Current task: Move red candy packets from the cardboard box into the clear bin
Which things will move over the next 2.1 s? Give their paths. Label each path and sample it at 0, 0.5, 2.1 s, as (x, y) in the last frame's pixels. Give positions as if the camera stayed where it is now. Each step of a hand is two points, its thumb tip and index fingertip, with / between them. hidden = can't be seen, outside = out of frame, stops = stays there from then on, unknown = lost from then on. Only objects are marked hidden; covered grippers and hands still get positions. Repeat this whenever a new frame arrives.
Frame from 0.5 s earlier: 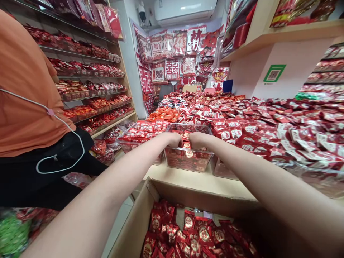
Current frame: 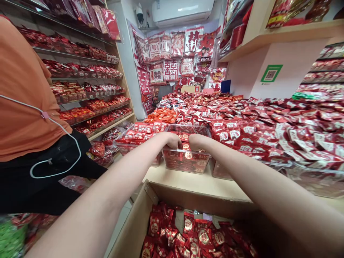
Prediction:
left hand: (180, 151)/(178, 150) (183, 152)/(180, 151) outside/(206, 256)
right hand: (194, 150)/(190, 148) (194, 151)/(191, 149) outside/(193, 237)

